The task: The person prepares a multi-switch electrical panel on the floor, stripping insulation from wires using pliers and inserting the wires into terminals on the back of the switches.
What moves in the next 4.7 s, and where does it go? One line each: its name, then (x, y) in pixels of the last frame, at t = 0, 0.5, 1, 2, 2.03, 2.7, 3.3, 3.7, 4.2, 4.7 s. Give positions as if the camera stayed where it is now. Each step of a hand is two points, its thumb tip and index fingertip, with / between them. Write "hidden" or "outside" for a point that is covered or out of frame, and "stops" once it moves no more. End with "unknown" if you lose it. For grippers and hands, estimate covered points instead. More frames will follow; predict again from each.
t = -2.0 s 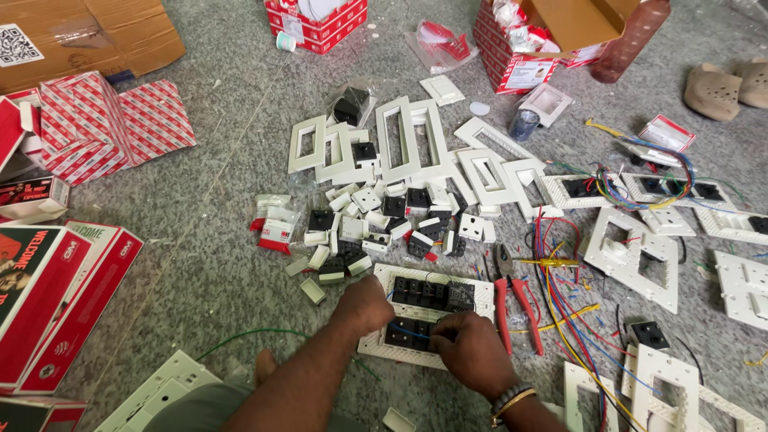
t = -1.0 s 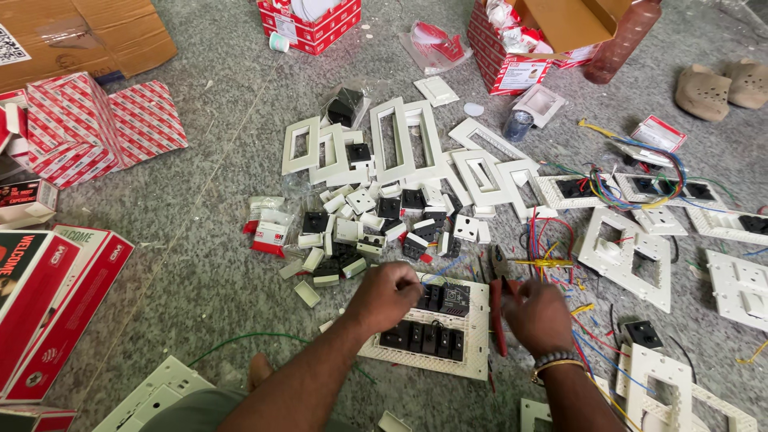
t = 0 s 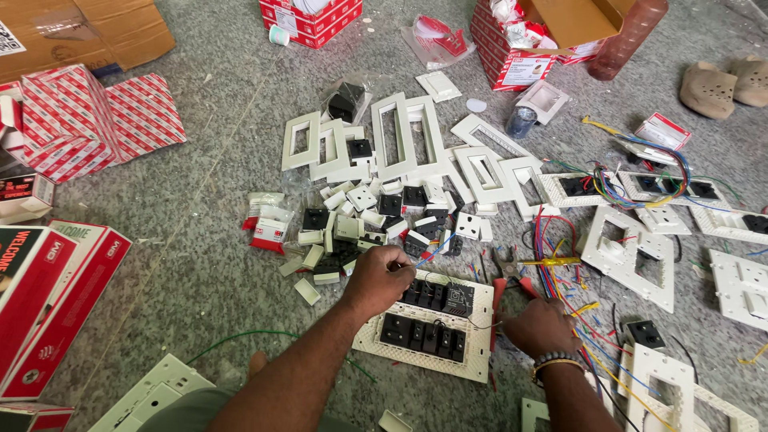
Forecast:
red-handled pliers: (512, 290) (510, 295) (525, 297) (462, 313) (462, 313) (462, 312) (457, 309) (502, 283) (524, 298) (524, 298)
short blue wire: (420, 263) (422, 261) (419, 259) (418, 272) (418, 272) (421, 271) (411, 267) (404, 264) hidden hidden
left hand: (411, 271)/(409, 273) (410, 271)/(407, 272) (410, 268)/(407, 272) (419, 279)/(416, 277) (419, 279)/(417, 278) (421, 276)/(420, 275) (443, 289)/(417, 281) (430, 278)/(403, 267) (444, 310)/(431, 312) (432, 339)/(433, 336)
right hand: (497, 315)/(536, 306) (503, 302)/(533, 306) (529, 314)/(521, 313) (472, 356)/(449, 334) (470, 355)/(447, 333) (468, 353)/(451, 334) (466, 347)/(448, 330) (499, 313)/(495, 305) (483, 332)/(490, 332) (449, 354)/(447, 338)

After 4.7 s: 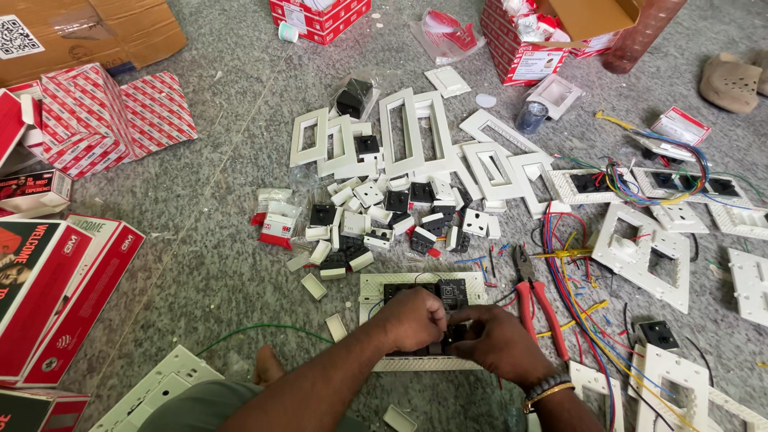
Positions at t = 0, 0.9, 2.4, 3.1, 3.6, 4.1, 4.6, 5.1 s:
long blue wire: hidden hidden hidden hidden hidden (471, 268) (481, 269) (425, 230)
bunch of loose red, yellow and blue wires: (572, 306) (572, 306) (568, 295) (560, 280) (554, 280) (546, 258) stops
left hand: (437, 336)/(438, 333) (433, 332)/(433, 329) (446, 332)/(451, 330) (431, 247)/(423, 243) (428, 252)/(422, 248) (454, 262)/(444, 267) (450, 275)/(448, 281) (409, 244)/(415, 243)
right hand: (455, 351)/(452, 336) (474, 342)/(472, 332) (583, 319)/(583, 313) (591, 287)/(596, 280) (632, 270)/(635, 268) (501, 282)/(496, 282) (513, 277)/(508, 286) (526, 323)/(541, 321)

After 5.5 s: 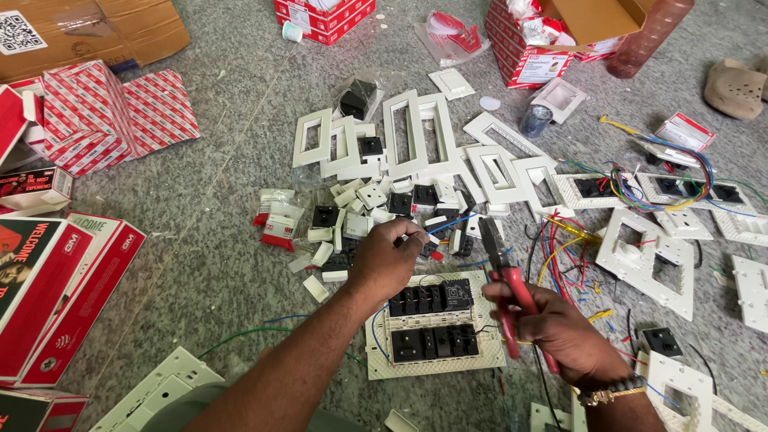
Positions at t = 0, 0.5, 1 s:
red-handled pliers: (512, 286) (507, 282) (474, 298)
long blue wire: (434, 230) (440, 245) (427, 251)
left hand: (421, 239)/(423, 241) (429, 255)/(429, 260) (435, 254)/(433, 257)
right hand: (520, 333)/(493, 298) (502, 328)/(496, 313) (478, 345)/(461, 323)

